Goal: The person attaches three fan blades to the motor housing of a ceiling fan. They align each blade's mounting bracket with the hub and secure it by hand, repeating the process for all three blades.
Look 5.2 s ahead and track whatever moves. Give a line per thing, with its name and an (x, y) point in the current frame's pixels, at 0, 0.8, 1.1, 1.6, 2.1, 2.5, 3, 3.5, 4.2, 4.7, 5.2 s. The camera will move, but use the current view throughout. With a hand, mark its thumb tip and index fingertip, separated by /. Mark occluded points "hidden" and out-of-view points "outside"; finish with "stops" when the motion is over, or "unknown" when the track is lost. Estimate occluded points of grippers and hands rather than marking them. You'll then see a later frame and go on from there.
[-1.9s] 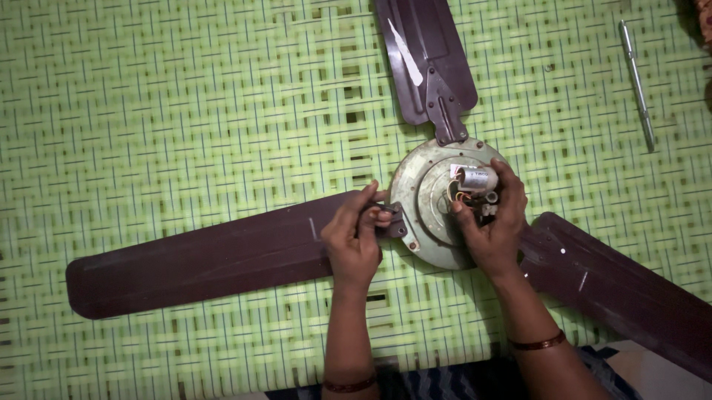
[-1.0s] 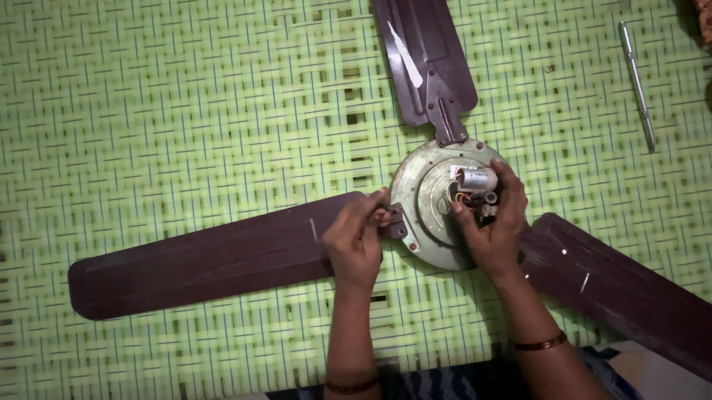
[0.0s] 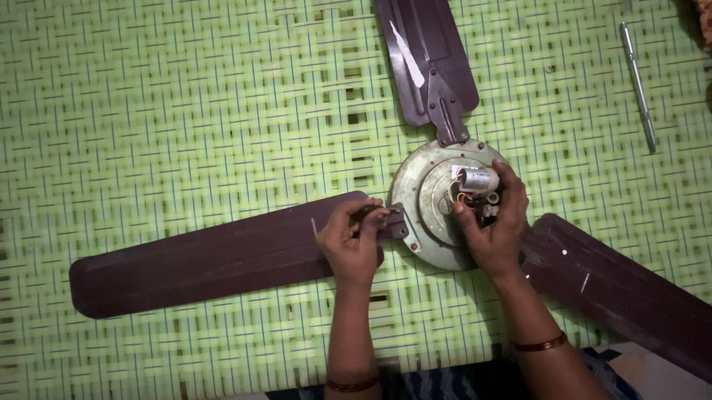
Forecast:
small black-handled screwdriver: (360, 213) (362, 213) (363, 220) (368, 223) (373, 226) (372, 227) (370, 228) (368, 229) (367, 224) (365, 215) (363, 215)
left hand: (380, 208)/(373, 200) (381, 209)/(373, 199) (385, 209)/(376, 198) (389, 208)/(393, 191) (398, 211)/(391, 207) (383, 208)/(389, 189) (374, 212)/(386, 196) (390, 215)/(394, 204) (390, 213)/(386, 189) (376, 215)/(380, 197) (376, 214)/(379, 196)

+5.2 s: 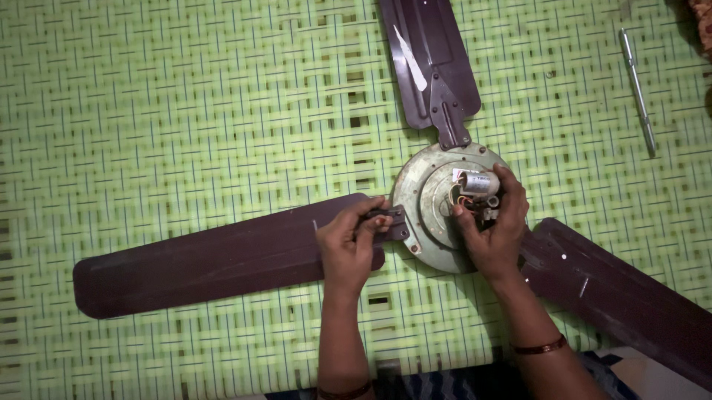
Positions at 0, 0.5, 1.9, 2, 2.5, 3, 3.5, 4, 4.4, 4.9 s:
left hand: (378, 216)/(381, 198) (386, 214)/(391, 203) (397, 216)/(394, 204) (397, 218)/(395, 206) (397, 219)/(395, 204) (396, 211)/(388, 210) (396, 213)/(392, 208) (394, 212)/(391, 203) (390, 216)/(387, 205) (394, 212)/(391, 204)

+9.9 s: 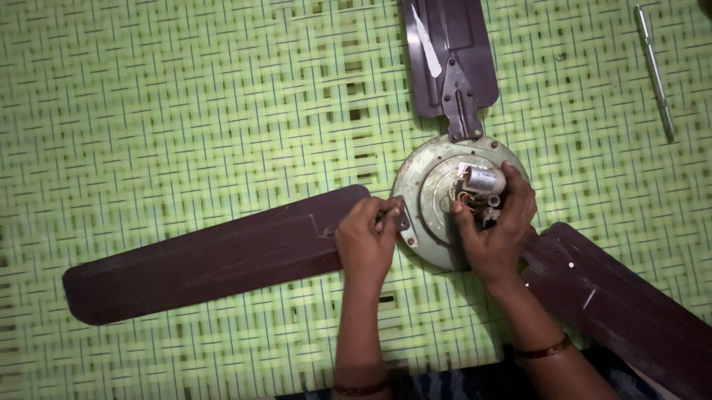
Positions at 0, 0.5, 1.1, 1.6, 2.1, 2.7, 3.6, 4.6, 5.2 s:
left hand: (397, 210)/(392, 208) (401, 207)/(391, 209) (401, 205)/(397, 199) (402, 203)/(398, 199) (403, 202)/(398, 200) (402, 208)/(399, 194) (398, 205)/(393, 205) (386, 202)/(383, 197) (394, 206)/(392, 204)
right hand: (455, 203)/(508, 163) (455, 203)/(505, 165) (454, 202)/(507, 164) (459, 201)/(508, 163) (458, 202)/(509, 164) (457, 202)/(509, 164) (458, 202)/(510, 165) (458, 204)/(511, 161) (440, 246)/(441, 226)

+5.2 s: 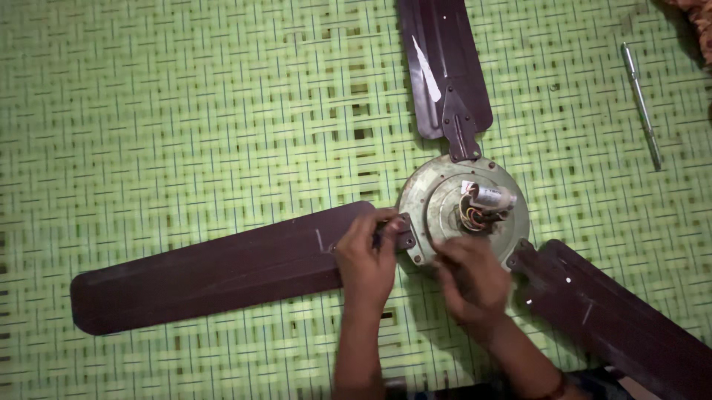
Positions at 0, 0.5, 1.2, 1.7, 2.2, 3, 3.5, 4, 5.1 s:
ceiling fan motor housing with attached blades: (463, 219) (463, 219) (463, 219) (463, 219) (463, 219) (463, 219) (463, 219) (472, 222) (472, 239)
maroon fan blade: (227, 270) (227, 270) (230, 269) (212, 272) stops
small black-handled screwdriver: hidden hidden hidden hidden (393, 249) (411, 238) (583, 205) (555, 207) (523, 208)
left hand: (396, 221)/(394, 219) (424, 245)/(425, 239) (397, 254)/(397, 213) (377, 241)/(379, 211) (390, 219)/(419, 204) (426, 223)/(440, 219) (406, 223)/(389, 209) (420, 232)/(404, 223) (507, 256)/(474, 194)
right hand: (441, 261)/(443, 241) (432, 250)/(436, 241) (446, 247)/(449, 239) (451, 241)/(448, 230) (445, 245)/(451, 236) (429, 265)/(425, 239) (573, 216)/(579, 195) (538, 206)/(543, 200) (520, 215)/(509, 209)

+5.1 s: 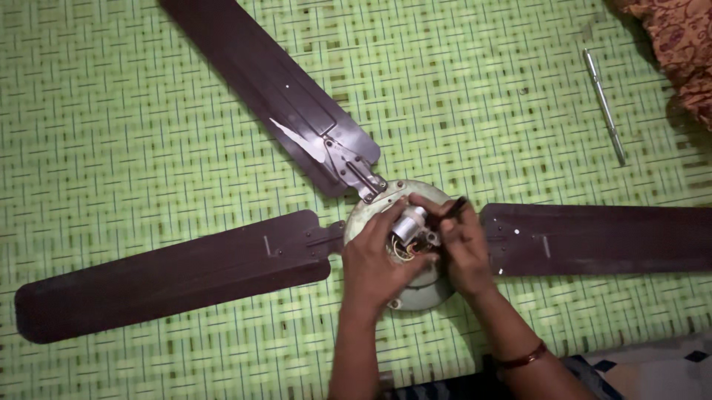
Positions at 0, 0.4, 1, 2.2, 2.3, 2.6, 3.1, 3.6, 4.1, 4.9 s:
small black-handled screwdriver: (452, 211) (492, 185) (490, 217) (497, 208) (497, 208) (496, 208) (496, 208) (493, 214) (489, 207) (493, 206)
left hand: (436, 258)/(404, 201) (444, 244)/(398, 201) (432, 243)/(397, 201) stops
right hand: (448, 219)/(441, 213) (484, 194)/(487, 187) (489, 218)/(482, 210) (491, 210)/(485, 205) (490, 210)/(484, 207) (488, 211)/(483, 207) (489, 211)/(484, 207) (488, 216)/(483, 213) (488, 210)/(487, 194) (489, 210)/(482, 195)

